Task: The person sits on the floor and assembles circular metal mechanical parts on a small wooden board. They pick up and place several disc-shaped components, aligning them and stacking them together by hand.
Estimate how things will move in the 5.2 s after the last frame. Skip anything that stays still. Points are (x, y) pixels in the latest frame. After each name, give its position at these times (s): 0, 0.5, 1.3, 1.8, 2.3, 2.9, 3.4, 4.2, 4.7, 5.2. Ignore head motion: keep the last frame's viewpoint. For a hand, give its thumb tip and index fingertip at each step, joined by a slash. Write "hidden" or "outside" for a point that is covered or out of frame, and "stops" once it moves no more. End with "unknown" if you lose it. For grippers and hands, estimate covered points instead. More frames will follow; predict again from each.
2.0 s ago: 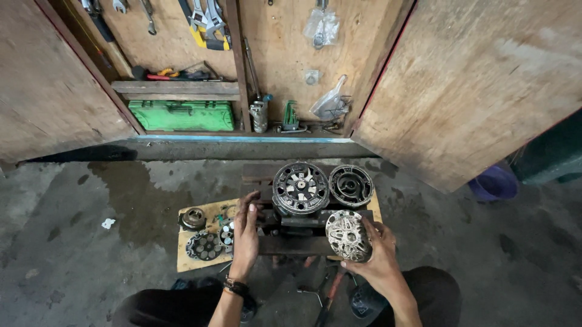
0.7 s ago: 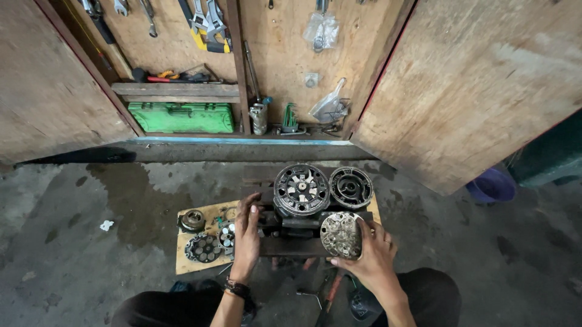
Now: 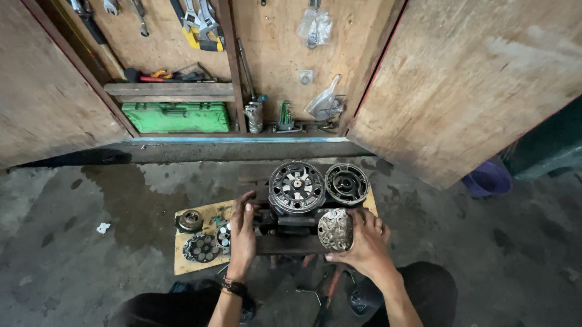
metal disc with star-shaped cutouts: (336, 230) (381, 221) (314, 185) (296, 190) (297, 191) (326, 180) (311, 180) (305, 187) (313, 191) (313, 190)
right hand: (329, 261)/(352, 211) (359, 246)/(390, 202) (303, 220)/(323, 153) (290, 224)/(301, 164) (297, 225)/(299, 163) (333, 178)/(320, 165) (332, 169)/(329, 172) (327, 183)/(331, 179) (333, 190)/(336, 183) (331, 190)/(336, 182)

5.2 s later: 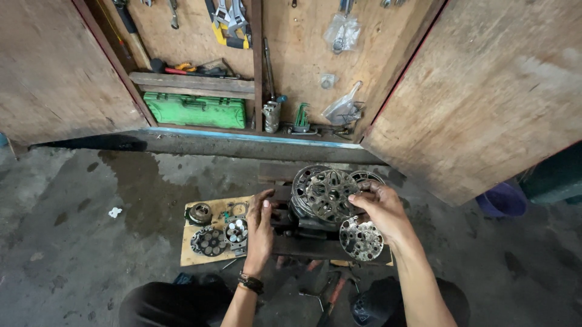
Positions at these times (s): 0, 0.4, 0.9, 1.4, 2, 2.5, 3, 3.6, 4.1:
metal disc with star-shaped cutouts: (333, 195) (333, 190) (319, 191) stops
right hand: (352, 197)/(357, 190) (355, 190)/(361, 183) (342, 201)/(340, 209) (339, 207)/(334, 210) (339, 205)/(335, 206) (340, 203)/(334, 205) (347, 217)/(335, 203) stops

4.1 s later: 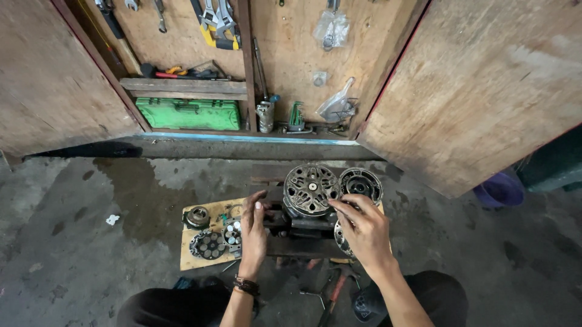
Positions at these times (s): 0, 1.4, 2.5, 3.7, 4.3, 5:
silver disc with round holes: (344, 237) (344, 237) (344, 237) (344, 237) (344, 237) (358, 235)
left hand: (260, 204)/(266, 193) (260, 205)/(266, 193) (261, 204)/(266, 192) (301, 205)/(299, 179) (310, 202)/(301, 175) (308, 200)/(303, 174)
right hand: (339, 213)/(331, 201) (338, 199)/(338, 183) (341, 199)/(339, 184) (317, 212)/(317, 175) (321, 210)/(320, 181) (359, 242)/(380, 226)

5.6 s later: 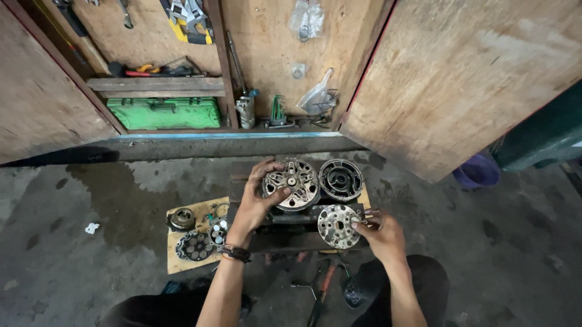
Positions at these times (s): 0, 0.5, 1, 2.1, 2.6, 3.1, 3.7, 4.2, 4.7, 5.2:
silver disc with round holes: (340, 226) (342, 224) (348, 223) (336, 231) (325, 230) (306, 216) (298, 199) (288, 179) stops
left hand: (293, 193)/(283, 170) (291, 191)/(282, 168) (293, 209)/(273, 189) (319, 230)/(314, 229) (301, 228)/(298, 227) (275, 220)/(275, 208) (269, 211)/(269, 195) (263, 190)/(259, 186) stops
right hand: (353, 225)/(364, 217) (356, 221)/(365, 213) (377, 226)/(380, 216) (366, 232)/(370, 220) (355, 227)/(358, 213) (333, 210)/(338, 197) (328, 193)/(333, 180) (310, 169)/(321, 158) (315, 171)/(318, 160) (314, 171)/(317, 161)

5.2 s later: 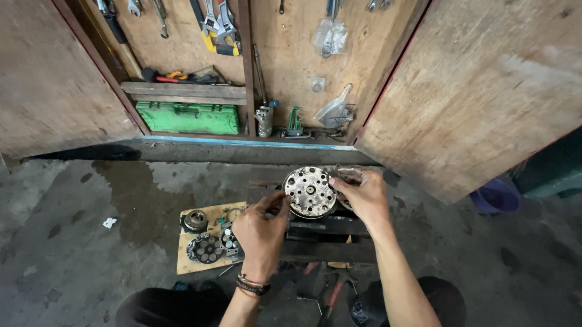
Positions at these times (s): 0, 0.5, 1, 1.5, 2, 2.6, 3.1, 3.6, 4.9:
left hand: (285, 199)/(279, 192) (287, 199)/(282, 191) (289, 197)/(288, 186) stops

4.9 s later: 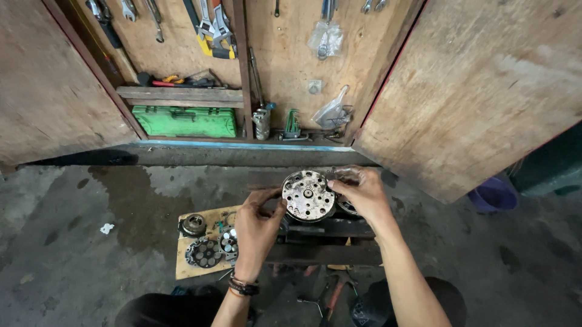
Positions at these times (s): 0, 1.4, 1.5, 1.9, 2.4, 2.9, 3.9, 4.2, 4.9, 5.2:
left hand: (284, 203)/(282, 191) (318, 219)/(302, 180) (318, 218)/(302, 183) (322, 220)/(304, 183) (320, 224)/(312, 182) (319, 224)/(307, 175) (319, 221)/(307, 193) (316, 222)/(305, 195) (300, 219)/(287, 185) (303, 219)/(290, 186)
right hand: (331, 184)/(335, 174) (342, 185)/(344, 174) (340, 183)/(343, 175) (339, 185)/(342, 177) (342, 188)/(345, 181) (321, 192)/(320, 184) (341, 190)/(344, 183) (323, 194)/(321, 190) (320, 207)/(320, 198) (321, 206)/(322, 196)

